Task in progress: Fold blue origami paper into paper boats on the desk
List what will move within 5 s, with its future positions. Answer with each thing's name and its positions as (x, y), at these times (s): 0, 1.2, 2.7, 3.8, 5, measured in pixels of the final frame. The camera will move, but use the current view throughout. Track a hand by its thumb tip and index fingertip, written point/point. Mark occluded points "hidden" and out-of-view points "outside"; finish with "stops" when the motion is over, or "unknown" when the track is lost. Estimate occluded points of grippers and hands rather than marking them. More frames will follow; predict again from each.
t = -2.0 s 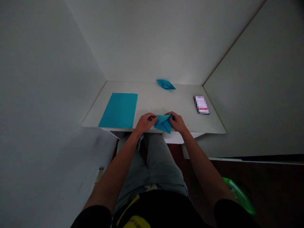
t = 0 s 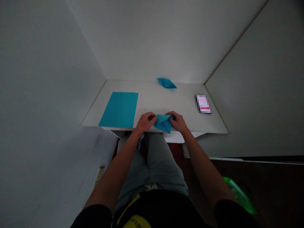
blue origami paper boat: (163, 123) (163, 123) (163, 123) (164, 114) (162, 115)
left hand: (156, 118)/(156, 118) (155, 119)/(156, 119) (157, 119)/(157, 118) (151, 114)/(156, 113) (155, 117)/(157, 114)

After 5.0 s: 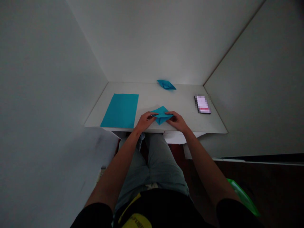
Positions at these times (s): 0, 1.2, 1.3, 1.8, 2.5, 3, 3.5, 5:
left hand: (155, 118)/(157, 114) (158, 120)/(157, 115) (158, 122)/(157, 114) (158, 118)/(156, 115) (160, 123)/(160, 117) (160, 121)/(160, 115) (161, 124)/(160, 112) (160, 124)/(161, 114)
right hand: (166, 121)/(165, 114) (167, 117)/(166, 113) (167, 119)/(166, 111) (168, 114)/(168, 115) (167, 116)/(168, 113) (166, 118)/(166, 111) (163, 121)/(163, 112) (161, 121)/(162, 115)

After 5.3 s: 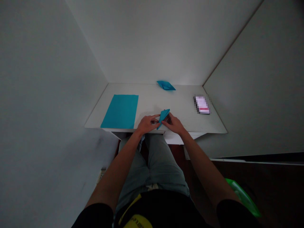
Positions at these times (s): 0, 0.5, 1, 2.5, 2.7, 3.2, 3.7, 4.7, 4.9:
blue origami paper boat: (164, 117) (165, 115) (164, 117) (160, 118) (160, 119) (160, 118) (160, 111) (152, 156) (152, 156)
left hand: (159, 124)/(161, 116) (158, 125)/(161, 116) (159, 123)/(159, 115) (158, 116)/(158, 118) (157, 116)/(158, 118) (156, 114)/(156, 117) (149, 108)/(148, 113) (148, 109)/(151, 112) (148, 108)/(151, 112)
right hand: (161, 122)/(163, 117) (162, 120)/(166, 110) (165, 118)/(162, 112) (163, 116)/(163, 120) (163, 116)/(164, 119) (164, 115)/(165, 118) (171, 111)/(172, 115) (159, 140)/(158, 133) (151, 158)/(150, 145)

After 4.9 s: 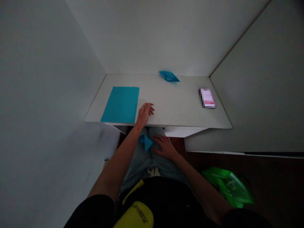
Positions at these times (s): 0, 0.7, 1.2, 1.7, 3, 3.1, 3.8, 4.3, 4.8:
blue origami paper boat: (146, 142) (131, 143) (138, 141) (161, 105) (161, 106) (161, 107) (158, 106) (155, 106) (193, 79)
left hand: (149, 102)/(152, 106) (123, 142)/(123, 140) (139, 149)/(137, 142) (158, 114)/(160, 111) (157, 110)/(154, 109) (156, 109)/(152, 109) (151, 104)/(145, 98) (138, 97)/(142, 98) (144, 99)/(148, 102)
right hand: (152, 151)/(151, 139) (133, 141)/(134, 134) (137, 141)/(140, 131) (161, 107)/(165, 98) (162, 109)/(164, 99) (162, 109)/(163, 101) (166, 104)/(166, 102) (165, 107)/(166, 106) (197, 87)/(196, 86)

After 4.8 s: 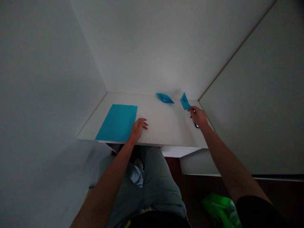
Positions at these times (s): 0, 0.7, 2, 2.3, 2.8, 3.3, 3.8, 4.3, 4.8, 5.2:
blue origami paper boat: (165, 98) (163, 99) (155, 105) (155, 105) (155, 107) (157, 109) (156, 106) (155, 107) (155, 102) (160, 102)
left hand: (143, 118)/(146, 121) (148, 121)/(148, 124) (153, 105)/(155, 102) (154, 103)/(154, 104) (153, 103)/(155, 100) (155, 106)/(157, 103) (157, 107)/(157, 100) (157, 106)/(156, 100) (154, 101)/(149, 96) (158, 110)/(156, 108)
right hand: (189, 109)/(188, 108) (168, 99)/(168, 98) (156, 105)/(156, 104) (155, 104)/(155, 103) (157, 104)/(158, 105) (158, 103)/(159, 104) (161, 102)/(161, 105) (163, 100)/(163, 103) (159, 102)/(160, 104) (165, 100)/(164, 101)

